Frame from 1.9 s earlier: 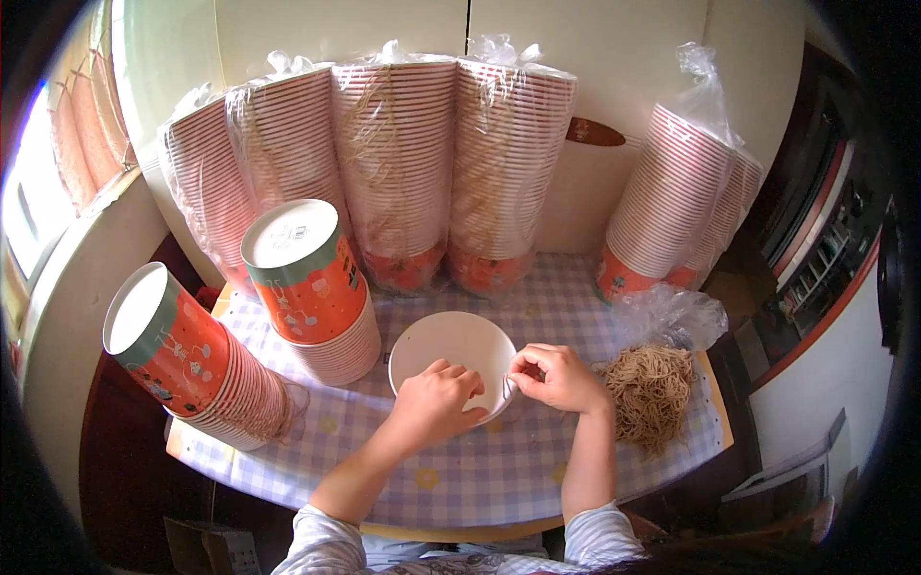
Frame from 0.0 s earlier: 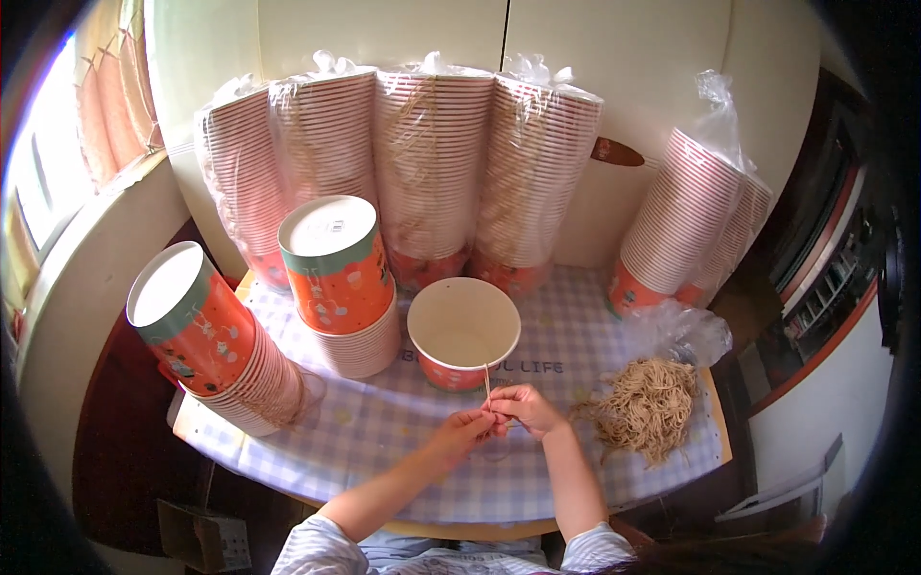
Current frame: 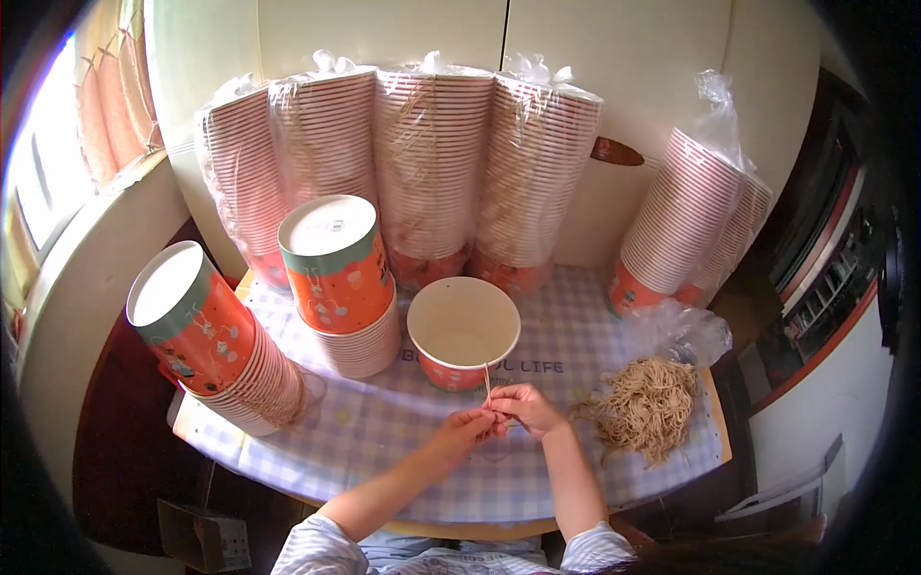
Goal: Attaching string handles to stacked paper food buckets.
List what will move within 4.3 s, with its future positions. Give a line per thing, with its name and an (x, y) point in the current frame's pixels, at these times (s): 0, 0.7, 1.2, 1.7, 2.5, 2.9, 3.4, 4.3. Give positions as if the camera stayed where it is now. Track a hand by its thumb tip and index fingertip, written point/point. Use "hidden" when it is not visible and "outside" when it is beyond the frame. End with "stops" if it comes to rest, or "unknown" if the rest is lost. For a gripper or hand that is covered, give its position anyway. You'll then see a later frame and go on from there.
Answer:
orange paper bucket: (463, 333) (463, 333) (460, 334) (460, 336) (514, 365) (537, 369) (552, 368) (521, 379)
tan string handle: (488, 385) (494, 400) (498, 408) (500, 407) (550, 441) (565, 414) (524, 360) (510, 378)
left hand: (489, 414)/(503, 417) (502, 428)/(509, 435) (507, 438)/(512, 448) (507, 436)/(514, 444) (486, 496)/(489, 494) (448, 439)/(442, 433) (445, 340)/(439, 337) (455, 376)/(460, 372)
right hand: (492, 403)/(484, 407) (493, 388)/(484, 391) (492, 375)/(486, 378) (491, 372)/(484, 376) (567, 383)/(565, 388) (595, 367)/(592, 364) (588, 352)/(585, 336) (530, 397)/(523, 380)

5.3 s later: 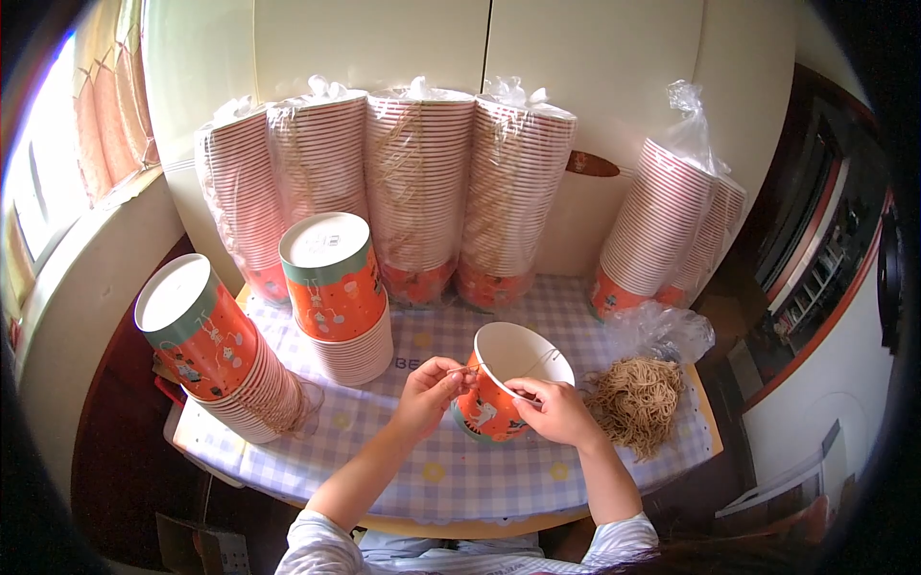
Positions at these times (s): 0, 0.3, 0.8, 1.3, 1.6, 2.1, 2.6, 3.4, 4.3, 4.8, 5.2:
tan string handle: (504, 378) (503, 378) (506, 381) (515, 383) (505, 391) (505, 391) (508, 396) (478, 414) (467, 421) (475, 405) (457, 422)
left hand: (454, 374)/(459, 368) (452, 371)/(457, 366) (452, 372)/(455, 367) (456, 392)/(454, 383) (459, 406)/(460, 395) (456, 404)/(454, 396) (452, 407)/(450, 399) (446, 415)/(445, 408) (429, 442)/(427, 437) (445, 427)/(442, 414) (450, 423)/(448, 418)
right hand: (518, 400)/(509, 384) (516, 401)/(509, 386) (514, 404)/(507, 388) (508, 415)/(501, 397) (502, 429)/(491, 412) (497, 432)/(489, 417) (496, 435)/(488, 418) (478, 404)/(477, 400) (460, 420)/(464, 411) (478, 412)/(483, 407) (463, 427)/(463, 422)

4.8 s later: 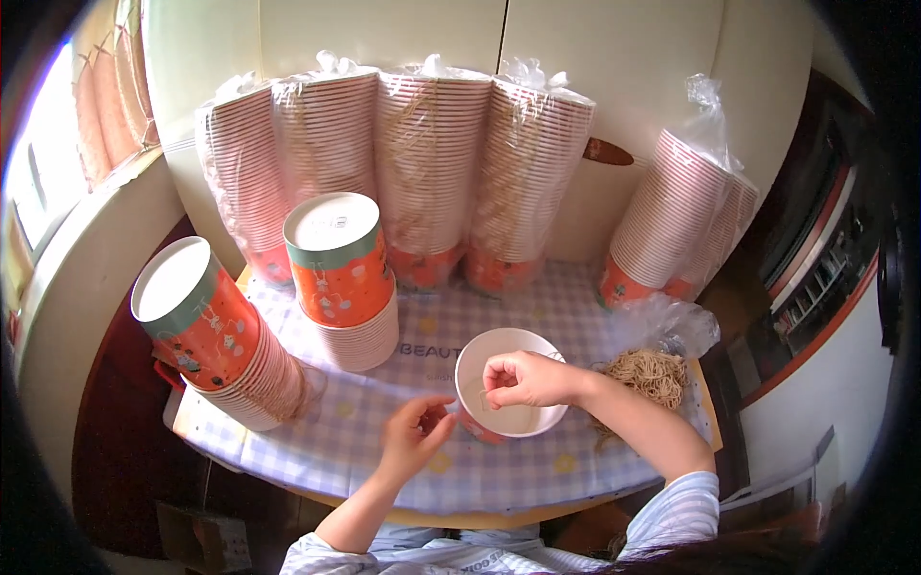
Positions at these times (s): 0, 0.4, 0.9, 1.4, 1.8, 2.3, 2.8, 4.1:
tan string handle: (484, 395) (465, 413) (460, 434) (463, 446) (466, 441) (465, 440) (461, 413) (467, 400)
left hand: (452, 417)/(449, 404) (458, 414)/(456, 408) (458, 457)/(455, 440) (457, 450)/(462, 448) (458, 448)/(460, 444) (457, 442)/(463, 435) (457, 419)/(456, 412) (465, 407)/(459, 398)
right hand: (487, 403)/(492, 397) (472, 419)/(473, 413) (471, 440)/(469, 433) (468, 450)/(467, 438) (478, 442)/(477, 435) (468, 445)/(470, 438) (474, 405)/(475, 397) (476, 399)/(472, 391)

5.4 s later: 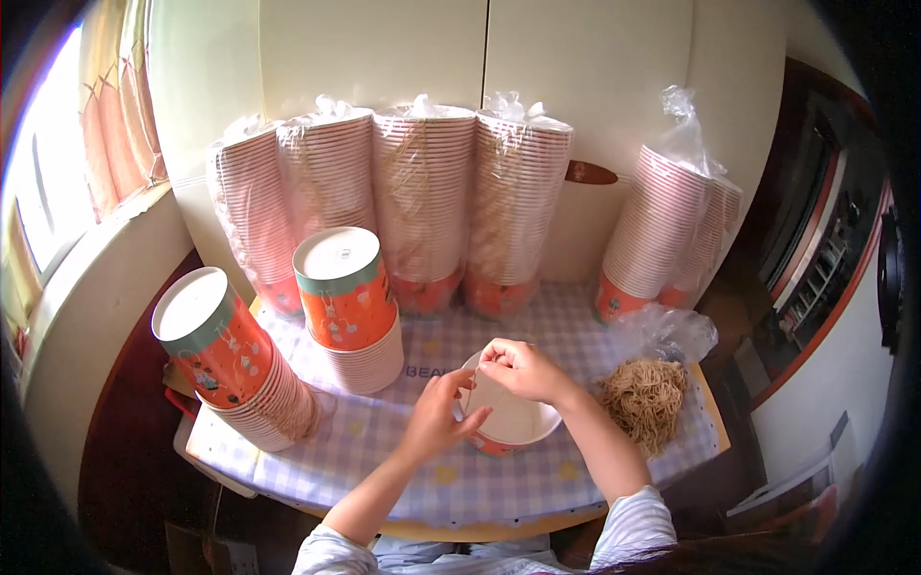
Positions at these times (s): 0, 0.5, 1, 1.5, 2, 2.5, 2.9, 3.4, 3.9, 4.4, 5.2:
tan string handle: (471, 384) (484, 371) (482, 372) (471, 374) (477, 369) (472, 371) (471, 365) (468, 372) stops
left hand: (488, 416)/(479, 384) (480, 377)/(476, 372) (477, 369)/(476, 368) (468, 362)/(465, 363) (471, 364)/(470, 369) (479, 383)/(477, 376) (470, 366)/(470, 369) (454, 368)/(452, 360) (426, 351)/(432, 341) (465, 377)/(465, 368) (478, 376)/(472, 375)

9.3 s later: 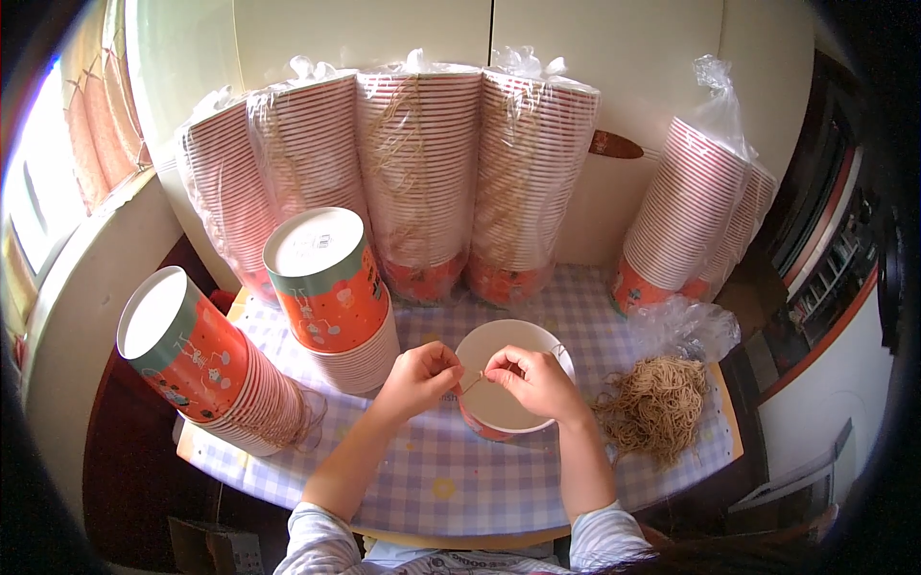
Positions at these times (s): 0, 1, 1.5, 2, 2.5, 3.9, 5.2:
tan string handle: (473, 382) (480, 373) (479, 371) (478, 373) (476, 375) (481, 379) (505, 435)
left hand: (462, 371)/(459, 372) (473, 379)/(470, 373) (473, 374)/(468, 366) (466, 370)/(463, 366) (467, 372)/(462, 369) (469, 388)/(467, 378) (460, 462)/(457, 454)
right hand: (490, 373)/(492, 371) (489, 368)/(489, 366) (487, 371)/(487, 367) (489, 375)/(488, 370) (485, 376)/(486, 371) (492, 375)/(494, 372) (485, 469)/(485, 465)

